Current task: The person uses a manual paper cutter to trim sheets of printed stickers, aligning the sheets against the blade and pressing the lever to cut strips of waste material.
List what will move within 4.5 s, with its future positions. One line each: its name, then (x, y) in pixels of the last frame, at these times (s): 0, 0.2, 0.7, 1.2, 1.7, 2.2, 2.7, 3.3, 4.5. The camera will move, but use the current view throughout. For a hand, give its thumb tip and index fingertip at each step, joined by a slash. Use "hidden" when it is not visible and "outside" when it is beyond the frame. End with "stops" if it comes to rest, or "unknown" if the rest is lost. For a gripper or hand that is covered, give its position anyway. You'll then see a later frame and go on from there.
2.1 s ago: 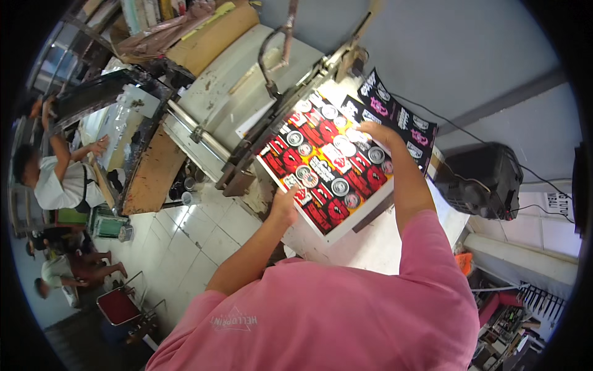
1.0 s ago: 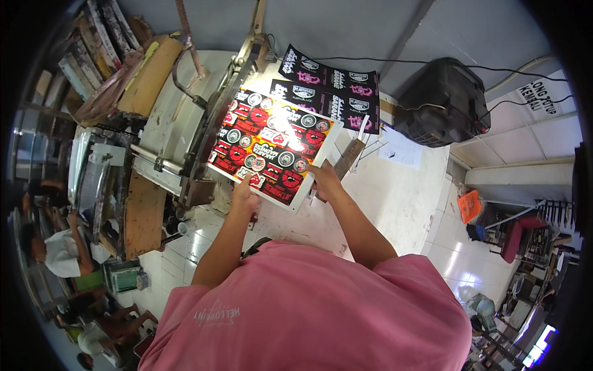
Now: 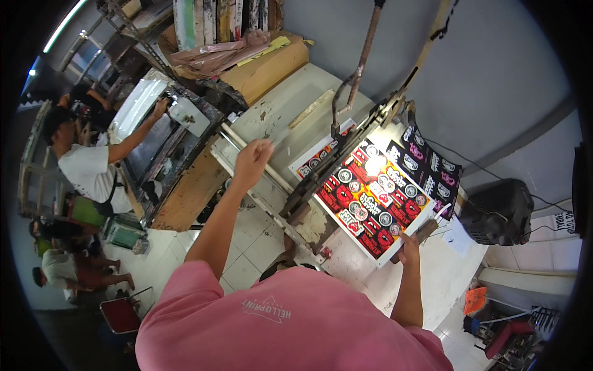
long beige hinged guide bar: (304, 115) (306, 118) (304, 106) (214, 135) (239, 106) (283, 99) stops
left hand: (274, 149)/(271, 148) (304, 134)/(291, 125) (297, 124)/(289, 121) (238, 152)/(232, 150) (253, 136)/(245, 127) (279, 124)/(268, 117) (277, 136)/(271, 112) (270, 131)/(263, 108) (273, 131)/(269, 102)
right hand: (399, 232)/(402, 223) (404, 234)/(411, 224) (405, 237)/(414, 225) (405, 234)/(409, 226) (406, 234)/(412, 226) (405, 235)/(412, 226) (403, 235)/(410, 225) stops

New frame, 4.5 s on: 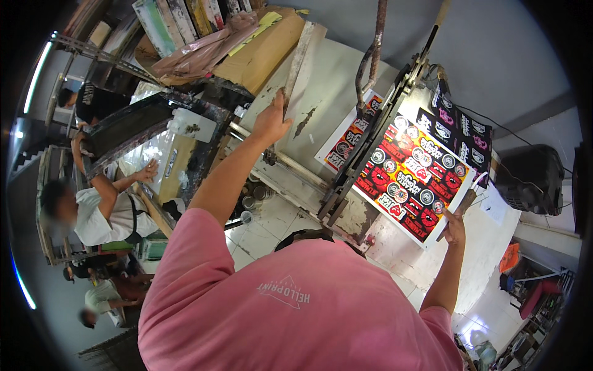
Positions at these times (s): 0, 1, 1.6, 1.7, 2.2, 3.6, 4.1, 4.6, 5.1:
red and orange sticker sheets: (397, 171) (356, 134) (328, 120) (331, 121) (328, 120) (327, 122) (331, 120) stops
long beige hinged guide bar: (296, 82) (300, 83) (311, 95) (313, 97) (308, 100) stops
left hand: (289, 121)/(276, 90) (289, 129)/(278, 110) (298, 127)/(291, 112) (299, 128)/(292, 113) (294, 129)/(288, 113) (265, 100)/(262, 98) (267, 99)/(264, 100) (271, 100)/(268, 99) (272, 99)/(268, 99)
right hand: (443, 209)/(446, 197) (404, 165)/(404, 154) (378, 146)/(381, 143) (375, 147)/(376, 142) (370, 140)/(372, 140) (379, 155)/(381, 152) (383, 158)/(387, 150) (384, 159)/(387, 152) (387, 163)/(388, 155)

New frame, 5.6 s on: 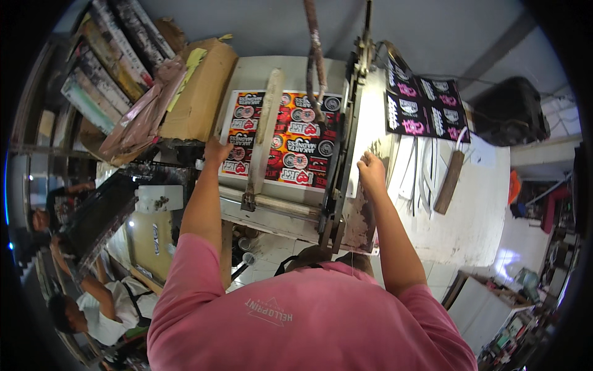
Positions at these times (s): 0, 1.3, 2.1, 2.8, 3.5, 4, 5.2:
long beige hinged guide bar: (265, 133) (275, 121) (266, 112) (202, 244) (217, 234) stops
left hand: (230, 145)/(218, 139) (283, 125)/(266, 114) (268, 124)/(254, 116) (216, 240)/(211, 239) (281, 224)/(284, 229) (217, 140)/(210, 150) (227, 148)/(223, 146)
right hand: (360, 162)/(365, 153) (368, 156)/(368, 151) (367, 158)/(368, 151) (360, 153)/(362, 146) (361, 152)/(362, 146) (358, 180)/(362, 170) (444, 192)/(451, 195)

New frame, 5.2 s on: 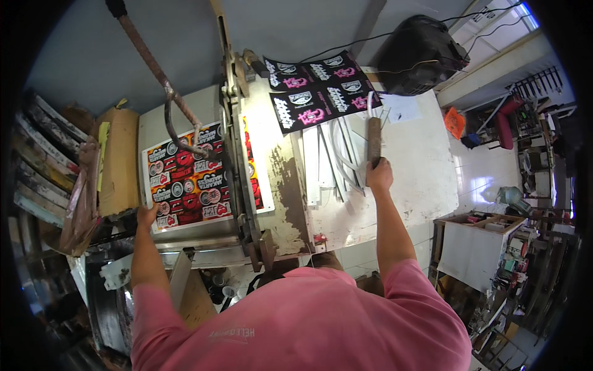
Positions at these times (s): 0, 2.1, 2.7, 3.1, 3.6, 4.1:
brown wooden block: (373, 150) (269, 157) stops
left hand: (158, 205)/(155, 205) (152, 187)/(150, 198) (159, 189)/(153, 197) (161, 193)/(155, 195) (147, 198)/(148, 198) (144, 193)/(146, 193)
right hand: (369, 163)/(378, 162) (269, 179)/(282, 164) stops

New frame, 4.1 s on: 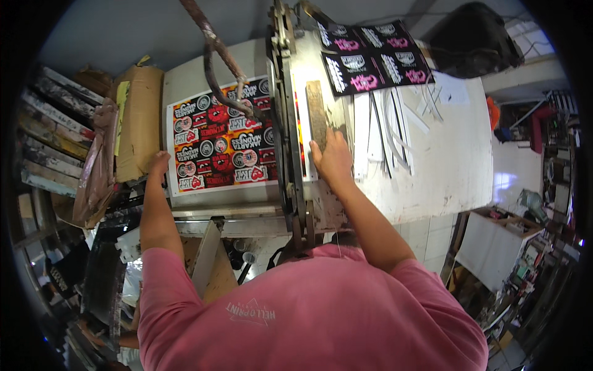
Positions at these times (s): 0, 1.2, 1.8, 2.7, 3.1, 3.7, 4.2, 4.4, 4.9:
left hand: (168, 154)/(170, 154) (164, 146)/(160, 153) (165, 145)/(163, 152) (167, 146)/(164, 156) (165, 145)/(165, 154) (178, 144)/(161, 137) (250, 190)/(256, 172) (254, 188)/(256, 170) (258, 185)/(257, 178)
right hand: (313, 144)/(329, 129) (308, 146)/(322, 133) (305, 148)/(320, 130) (301, 151)/(317, 132) (300, 151)/(317, 132) (306, 145)/(320, 136) (312, 145)/(329, 138) stops

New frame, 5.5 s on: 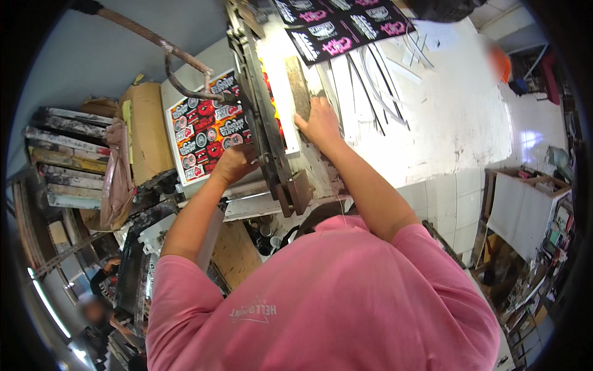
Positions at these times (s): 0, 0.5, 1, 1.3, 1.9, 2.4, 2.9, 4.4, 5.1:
brown wooden block: (299, 92) (303, 93) (295, 95) (298, 94) (295, 95) (295, 95) (295, 96) (292, 102) (290, 102)
rusty cutter lever with black grip: (144, 33) (144, 33) (131, 40) (114, 97) (193, 233) (223, 236) (240, 246) stops
left hand: (257, 165)/(257, 154) (62, 42)/(58, 49) unknown
right hand: (296, 117)/(314, 105) (297, 116)/(314, 102) (294, 120)/(309, 104) (294, 120)/(310, 104) (293, 121)/(309, 102) (293, 122)/(309, 103) (296, 121)/(308, 93) (291, 120)/(305, 99) (290, 121)/(304, 99)

